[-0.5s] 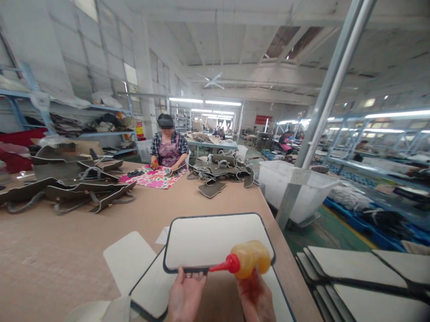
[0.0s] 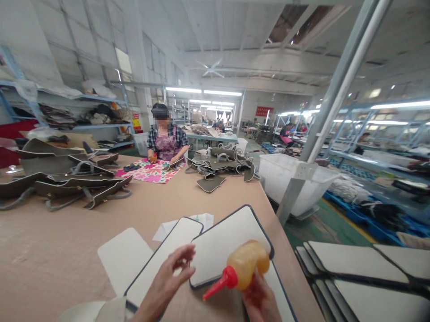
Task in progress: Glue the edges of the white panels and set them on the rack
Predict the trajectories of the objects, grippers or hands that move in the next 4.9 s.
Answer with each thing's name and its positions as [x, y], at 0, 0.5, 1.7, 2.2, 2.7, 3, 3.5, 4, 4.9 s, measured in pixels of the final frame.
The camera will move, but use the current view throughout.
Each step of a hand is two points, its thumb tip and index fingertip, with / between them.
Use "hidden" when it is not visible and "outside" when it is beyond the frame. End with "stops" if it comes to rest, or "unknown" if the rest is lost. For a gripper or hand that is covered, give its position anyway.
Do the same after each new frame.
glue squeeze bottle with red nozzle: [245, 266] hidden [333, 266] [337, 272] [337, 277] [335, 276] [334, 280] [328, 279] [311, 280]
white panel with dark trim: [228, 245] [187, 268] [158, 308] [165, 302] [177, 296] [182, 295] [190, 289] [195, 283] [196, 281]
left hand: [196, 271]/[197, 250] [202, 242]/[211, 234] [175, 264]/[195, 253] [178, 263]/[195, 249] [183, 263]/[199, 250] [186, 264]/[200, 251] [192, 260]/[205, 246] [196, 253]/[207, 242] [198, 244]/[206, 238]

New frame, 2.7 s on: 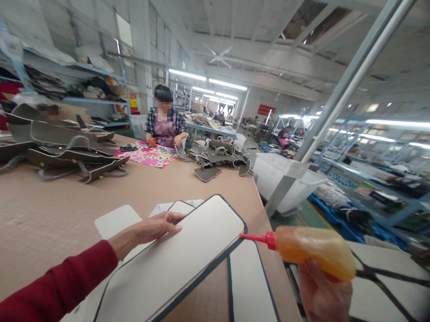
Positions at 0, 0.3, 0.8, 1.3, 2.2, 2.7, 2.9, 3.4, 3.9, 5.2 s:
glue squeeze bottle with red nozzle: [310, 249] [308, 248] [307, 250] [302, 250] [289, 249] [285, 251] [285, 252] [285, 254] [285, 258] [282, 260]
white panel with dark trim: [176, 257] [180, 257] [187, 253] [192, 250] [193, 248] [194, 247] [195, 245] [195, 245] [197, 238] [194, 218]
left hand: [183, 232]/[196, 224] [186, 233]/[197, 225] [191, 230]/[202, 222] [194, 226]/[204, 219] [197, 219]/[203, 216] [198, 215]/[202, 213] [198, 213]/[201, 212] [197, 210]/[196, 209] [198, 206]/[196, 206] [188, 199]/[185, 198]
right hand: [307, 254]/[322, 243] [305, 255]/[319, 247] [301, 253]/[315, 244] [297, 255]/[311, 246] [283, 252]/[296, 239] [279, 253]/[292, 244] [277, 255]/[292, 243] [273, 260]/[286, 245] [288, 253]/[285, 242] [273, 267]/[289, 254]

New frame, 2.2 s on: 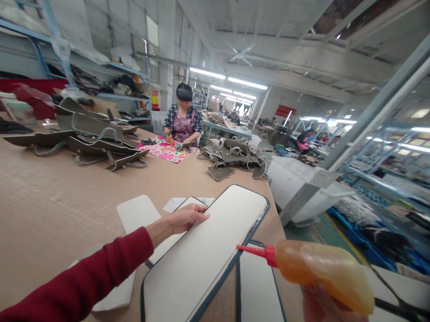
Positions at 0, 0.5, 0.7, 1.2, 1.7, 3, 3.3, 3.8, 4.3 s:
glue squeeze bottle with red nozzle: [319, 269] [315, 271] [313, 271] [311, 273] [311, 277] [308, 280] [316, 284] [274, 269] [356, 221]
white panel with dark trim: [207, 248] [208, 247] [209, 245] [208, 245] [210, 238] [207, 217] [212, 213] [218, 207] [214, 221]
left hand: [213, 219]/[218, 216] [215, 215]/[218, 213] [215, 213]/[216, 212] [213, 210]/[211, 208] [215, 206]/[211, 205] [203, 197]/[200, 196] [202, 198]/[202, 196] stops
right hand: [311, 271]/[328, 260] [307, 272]/[323, 264] [304, 273]/[322, 262] [296, 278]/[311, 263] [316, 273]/[311, 259] [297, 285]/[317, 274] [299, 293]/[306, 280] [275, 276]/[299, 265] [366, 226]/[362, 206]

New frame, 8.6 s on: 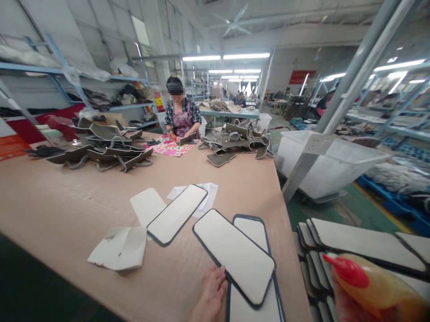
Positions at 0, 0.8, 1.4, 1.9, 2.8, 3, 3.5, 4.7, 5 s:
glue squeeze bottle with red nozzle: [351, 267] [297, 206] [257, 213] [242, 214] [241, 223] [272, 184] [266, 178] [313, 200] [302, 190]
white panel with dark trim: [233, 253] [210, 219] [200, 200] [199, 198] [197, 198] [200, 201] [197, 202] [192, 204] [192, 202]
left hand: [221, 269]/[217, 266] [199, 219]/[199, 202] [191, 203]/[198, 184] [190, 201]/[200, 182] [188, 201]/[198, 182] [188, 204]/[201, 184] [188, 204]/[202, 184] [180, 201]/[189, 186] [178, 201]/[187, 186]

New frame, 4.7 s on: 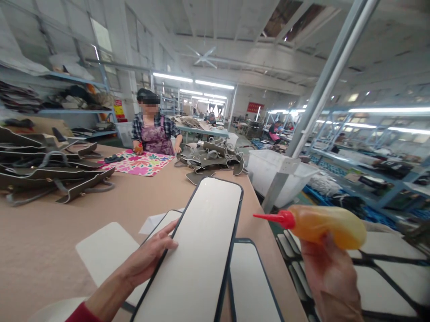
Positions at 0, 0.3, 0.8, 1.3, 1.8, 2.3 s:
glue squeeze bottle with red nozzle: [323, 226] [313, 218] [309, 212] [302, 221] [292, 243] [314, 257]
white panel with dark trim: [198, 248] [199, 245] [201, 244] [199, 245] [197, 245] [195, 239]
left hand: [178, 245]/[181, 219] [179, 246]/[179, 220] [175, 246]/[177, 221] [177, 243]/[178, 219] [177, 241]/[181, 216] [176, 232]/[181, 211]
right hand: [324, 228]/[321, 215] [311, 222]/[322, 214] [306, 215]/[318, 208] [301, 227]/[312, 217] [293, 255]/[299, 238] [316, 258]/[311, 242]

